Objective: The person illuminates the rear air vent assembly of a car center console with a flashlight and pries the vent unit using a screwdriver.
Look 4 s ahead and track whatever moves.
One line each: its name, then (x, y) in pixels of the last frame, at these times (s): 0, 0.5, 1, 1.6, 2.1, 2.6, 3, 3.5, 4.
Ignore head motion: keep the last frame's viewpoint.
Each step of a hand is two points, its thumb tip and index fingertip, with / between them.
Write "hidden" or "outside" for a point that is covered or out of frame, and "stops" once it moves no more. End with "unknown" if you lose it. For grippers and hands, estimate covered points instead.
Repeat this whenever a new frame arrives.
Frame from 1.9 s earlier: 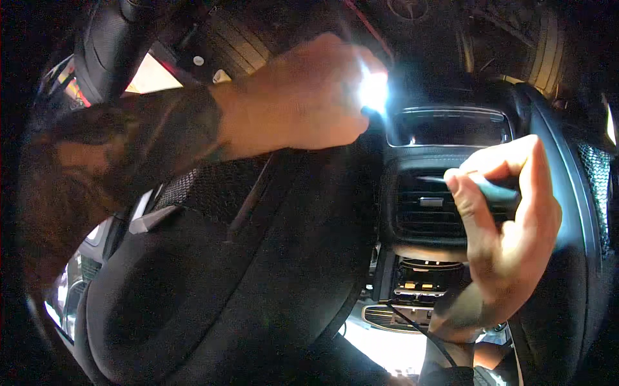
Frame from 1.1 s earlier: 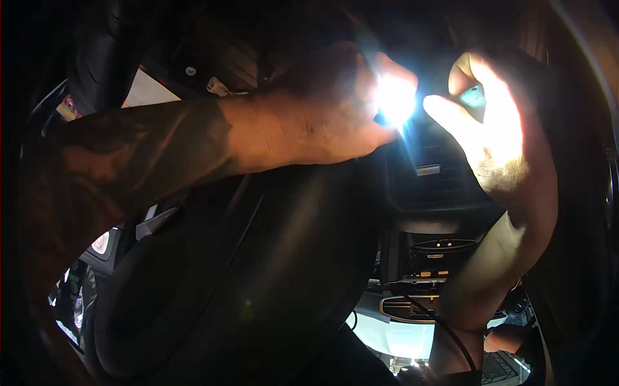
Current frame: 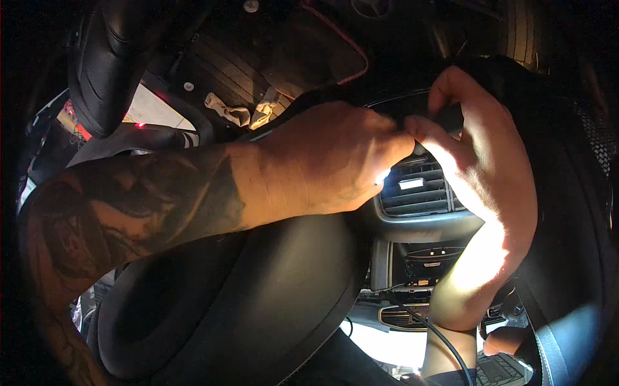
small flashlight: (382, 177) hidden hidden (317, 85) (357, 88) (373, 131) (384, 166) (372, 164) hidden
green and black screwdriver: (424, 148) (422, 145) (425, 142) (431, 133) (429, 138) (431, 147) (428, 150) (424, 148) (420, 145)
left hand: (387, 167)/(393, 156) (372, 164)/(402, 137) (354, 147)/(371, 128) (306, 90)/(292, 75) (321, 106)/(347, 84) (359, 151)/(361, 142) (379, 155)/(378, 147) (370, 161)/(375, 148) (365, 165)/(395, 135)
right hand: (417, 124)/(441, 111) (420, 127)/(442, 108) (427, 121)/(446, 113) (422, 121)/(448, 115) (429, 122)/(451, 111) (428, 124)/(452, 110) (427, 133)/(451, 118) (424, 129)/(446, 112) (416, 123)/(440, 108)

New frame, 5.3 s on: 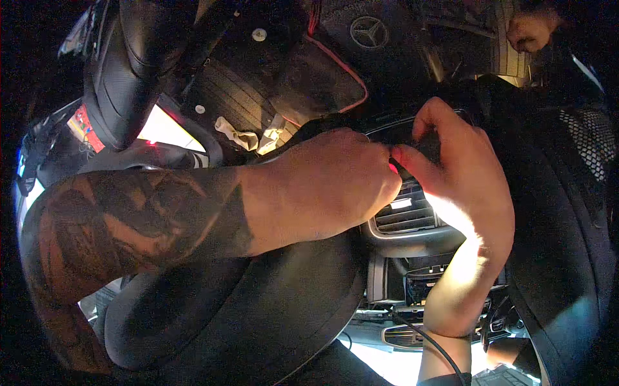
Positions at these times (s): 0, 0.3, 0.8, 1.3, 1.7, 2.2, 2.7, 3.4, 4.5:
green and black screwdriver: hidden hidden hidden hidden hidden hidden (426, 164) (461, 196) (434, 158)
left hand: (368, 194)/(361, 184) (368, 184)/(362, 176) (373, 188)/(365, 174) (368, 210)/(362, 203) (371, 195)/(372, 184) (369, 195)/(377, 178) (371, 202)/(369, 188) (380, 198)/(365, 184) (375, 199)/(369, 189)
right hand: (404, 152)/(424, 132) (404, 150)/(429, 133) (411, 150)/(431, 137) (409, 147)/(427, 139) (402, 147)/(421, 135) (405, 147)/(426, 136) (432, 146)/(452, 141) (461, 206)/(485, 190) (418, 171)/(431, 158)

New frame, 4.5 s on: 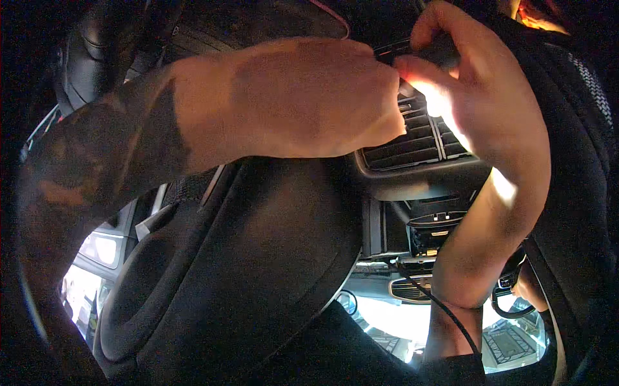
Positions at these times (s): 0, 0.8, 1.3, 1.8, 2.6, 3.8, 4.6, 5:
green and black screwdriver: (424, 69) (459, 121) (403, 159) (396, 164) (415, 165) (443, 137) (430, 199) (407, 164)
left hand: (356, 126)/(348, 114) (359, 129)/(374, 126) (368, 108)/(380, 93) (375, 121)/(373, 105) (357, 104)/(383, 99) (364, 126)/(355, 107) (371, 128)/(348, 114) (342, 108)/(329, 99)
right hand: (406, 85)/(420, 70) (453, 122)/(476, 106) (388, 172)/(401, 171) (377, 175)/(392, 173) (406, 150)/(420, 160) (445, 112)/(477, 88) (425, 233)/(428, 233) (431, 203)/(413, 116)

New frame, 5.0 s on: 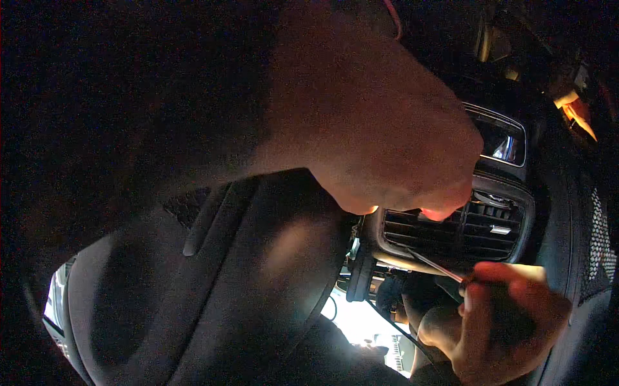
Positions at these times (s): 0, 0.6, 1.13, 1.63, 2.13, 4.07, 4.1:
green and black screwdriver: (469, 284) (463, 291) (479, 282) (466, 271) (499, 279) (477, 279) (475, 280)
left hand: (431, 189)/(416, 162) (441, 215)/(426, 182) (453, 192)/(439, 161) (448, 226)/(428, 186) (478, 212)/(449, 173) (455, 221)/(437, 183) (453, 220)/(435, 183)
right hand: (465, 305)/(499, 276) (473, 304)/(504, 292) (505, 273)/(511, 273) (475, 256)/(504, 272) (538, 275)/(546, 264) (531, 272)/(515, 273) (528, 277)/(514, 277)

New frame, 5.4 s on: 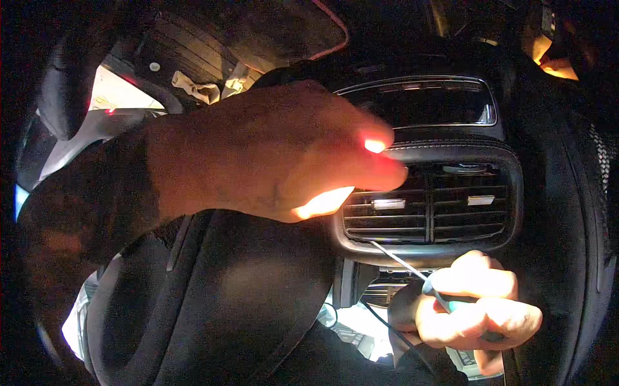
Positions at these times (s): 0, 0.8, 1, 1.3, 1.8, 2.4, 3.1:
small flashlight: hidden (352, 170) (355, 168) (354, 166) (356, 180) (341, 177) (365, 172)
green and black screwdriver: (432, 288) (435, 270) (436, 271) (439, 270) (437, 280) (426, 283) (446, 281)
left hand: (347, 189)/(364, 177) (353, 177)/(372, 155) (352, 177)/(375, 155) (354, 178)/(371, 155) (350, 188)/(377, 165) (346, 189)/(364, 167) (365, 185)/(372, 166)
right hand: (469, 319)/(492, 300) (466, 283)/(495, 274) (472, 300)/(484, 278) (494, 279)/(479, 270) (455, 292)/(469, 288) (419, 286)/(459, 281) (445, 285)/(471, 284)

